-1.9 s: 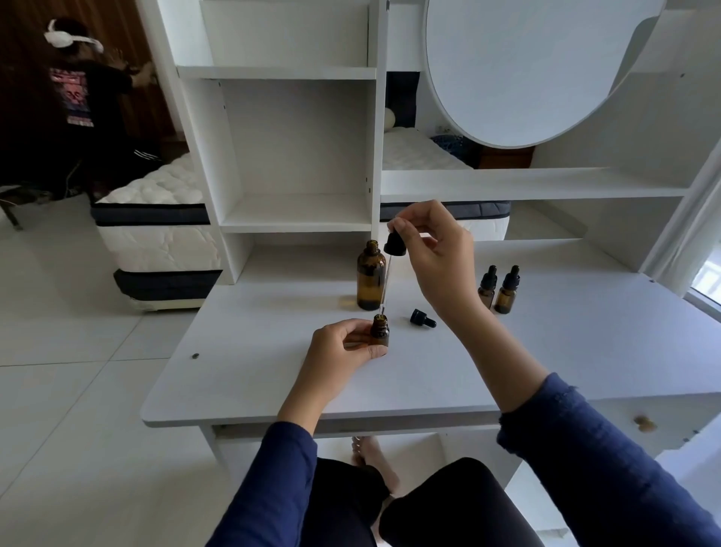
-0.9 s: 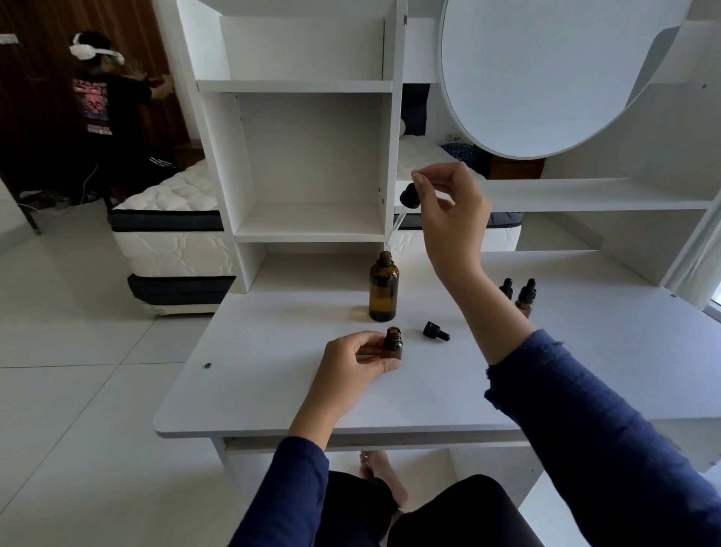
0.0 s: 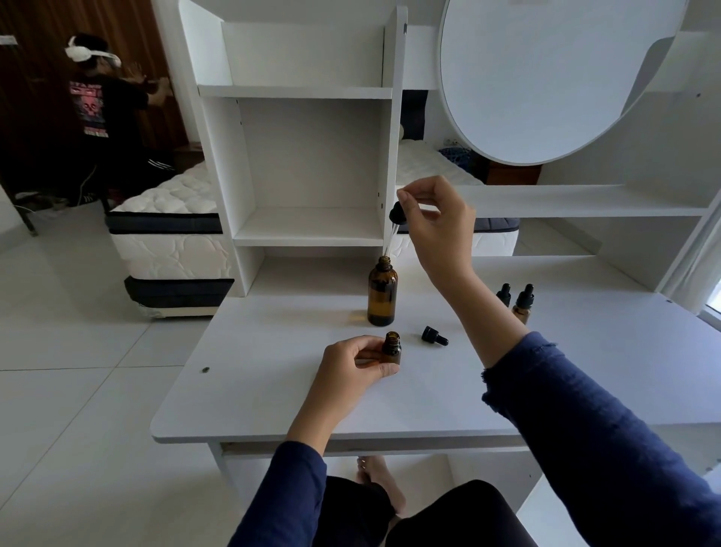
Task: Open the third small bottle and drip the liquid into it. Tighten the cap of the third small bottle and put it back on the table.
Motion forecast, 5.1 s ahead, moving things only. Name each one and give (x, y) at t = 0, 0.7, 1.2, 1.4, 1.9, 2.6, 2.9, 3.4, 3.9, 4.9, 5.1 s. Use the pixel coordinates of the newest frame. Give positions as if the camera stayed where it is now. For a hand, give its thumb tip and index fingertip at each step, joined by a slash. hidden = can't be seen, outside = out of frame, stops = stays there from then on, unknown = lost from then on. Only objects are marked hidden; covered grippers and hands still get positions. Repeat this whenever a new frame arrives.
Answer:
large black dropper cap with pipette: (399, 213) (391, 263) (385, 257) stops
small black dropper cap: (434, 336) (434, 336) (434, 336) (433, 338) (442, 324) (396, 332) (396, 336) (396, 336) (394, 333) (404, 328) (405, 328)
left hand: (397, 366)/(390, 342) (406, 373)/(402, 349) (399, 369)/(395, 342) (399, 370)/(394, 343) (398, 370)/(395, 345) (399, 368)/(399, 347) (400, 367)/(399, 348) (400, 368)/(399, 348) (400, 366)/(397, 350) (361, 349)/(354, 320) (365, 345)/(342, 322)
right hand: (405, 195)/(405, 194) (401, 260)/(403, 245) (411, 335)/(421, 315) (423, 340)/(419, 322) (432, 316)/(429, 318) (385, 339)/(389, 330) (383, 328)/(391, 320) (392, 332)/(406, 291) (396, 341)/(389, 316) (398, 338)/(400, 314) (400, 344)/(402, 315)

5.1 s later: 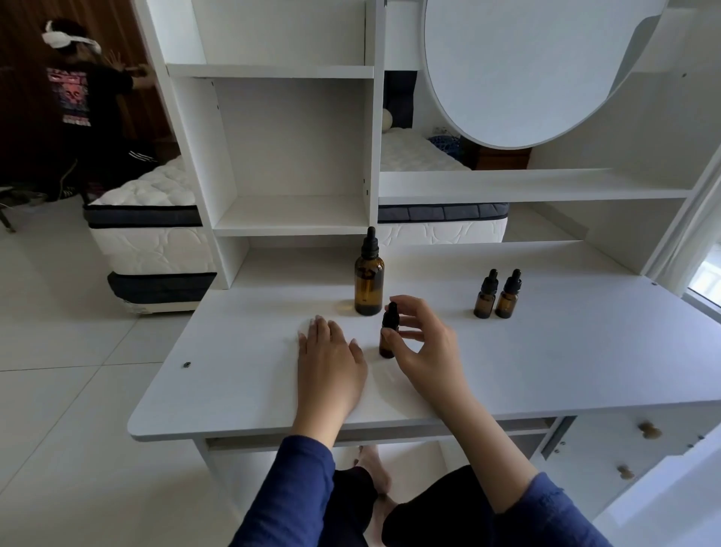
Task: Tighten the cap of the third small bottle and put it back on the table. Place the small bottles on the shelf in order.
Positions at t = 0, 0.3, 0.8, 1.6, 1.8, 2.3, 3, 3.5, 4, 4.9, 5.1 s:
small amber glass bottle: (388, 342) (392, 332) (410, 182) (387, 177) stops
small black dropper cap: (391, 316) (396, 308) (425, 155) (388, 151) stops
small amber dropper bottle: (486, 295) (486, 295) (486, 295) (486, 295) (486, 295) (486, 295) (486, 294) (458, 287) (423, 167) (402, 165) (402, 166)
left hand: (351, 335)/(328, 312) (353, 335)/(329, 310) (353, 338)/(330, 306) (355, 339)/(332, 329) (355, 362)/(341, 369) (351, 332)/(330, 307) (354, 333)/(331, 310) (354, 334)/(330, 309) (352, 331)/(327, 308) (355, 359)/(338, 365) (353, 338)/(332, 327)
right hand: (386, 332)/(388, 303) (389, 326)/(394, 304) (415, 168)/(428, 148) (391, 166)/(393, 151) (389, 168)/(390, 154) (436, 197)/(439, 175) (494, 291)/(477, 265) (450, 278)/(459, 266) (424, 159)/(436, 149) (401, 184)/(409, 156) (409, 182)/(416, 155)

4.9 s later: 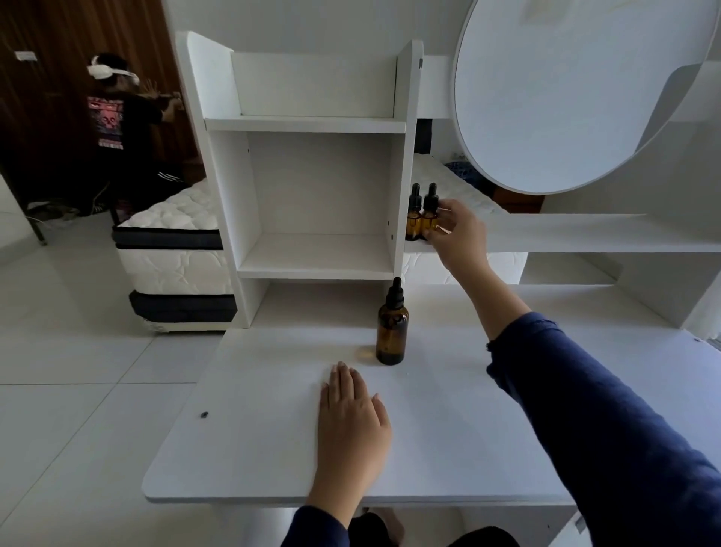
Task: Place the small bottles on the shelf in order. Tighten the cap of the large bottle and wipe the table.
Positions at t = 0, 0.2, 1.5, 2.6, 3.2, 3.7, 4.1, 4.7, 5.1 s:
small amber dropper bottle: (549, 334) (549, 334) (523, 262) (449, 215) stops
left hand: (376, 415)/(357, 417) (376, 394)/(352, 377) (377, 387)/(352, 359) (373, 386)/(350, 357) (377, 387)/(349, 356) (407, 344)/(392, 317) (406, 343)/(398, 316) stops
right hand: (427, 232)/(436, 204) (437, 232)/(444, 205) (499, 270)/(511, 263) (444, 229)/(455, 210) (456, 249)/(470, 228) (391, 300)/(388, 282) (376, 298)/(392, 281) (391, 302)/(396, 286) (388, 301)/(394, 286)

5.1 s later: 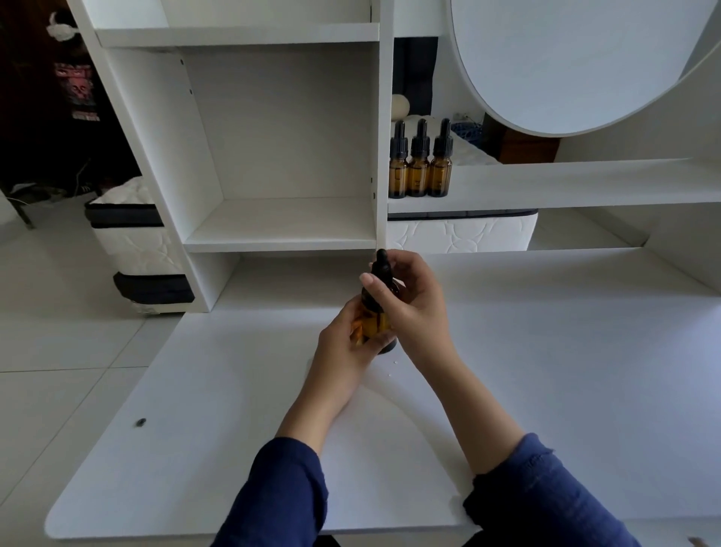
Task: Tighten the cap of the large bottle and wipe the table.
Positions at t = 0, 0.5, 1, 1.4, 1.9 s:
large amber glass bottle: (375, 321) (377, 319) (377, 319) (376, 317) (380, 304)
left hand: (397, 328)/(386, 293) (397, 329)/(383, 294) (397, 328)/(386, 300) (396, 325)/(388, 290) (365, 329)/(362, 303)
right hand: (367, 275)/(375, 257) (383, 271)/(368, 256) (363, 273)/(381, 268) (372, 284)/(379, 264) (376, 278)/(382, 255)

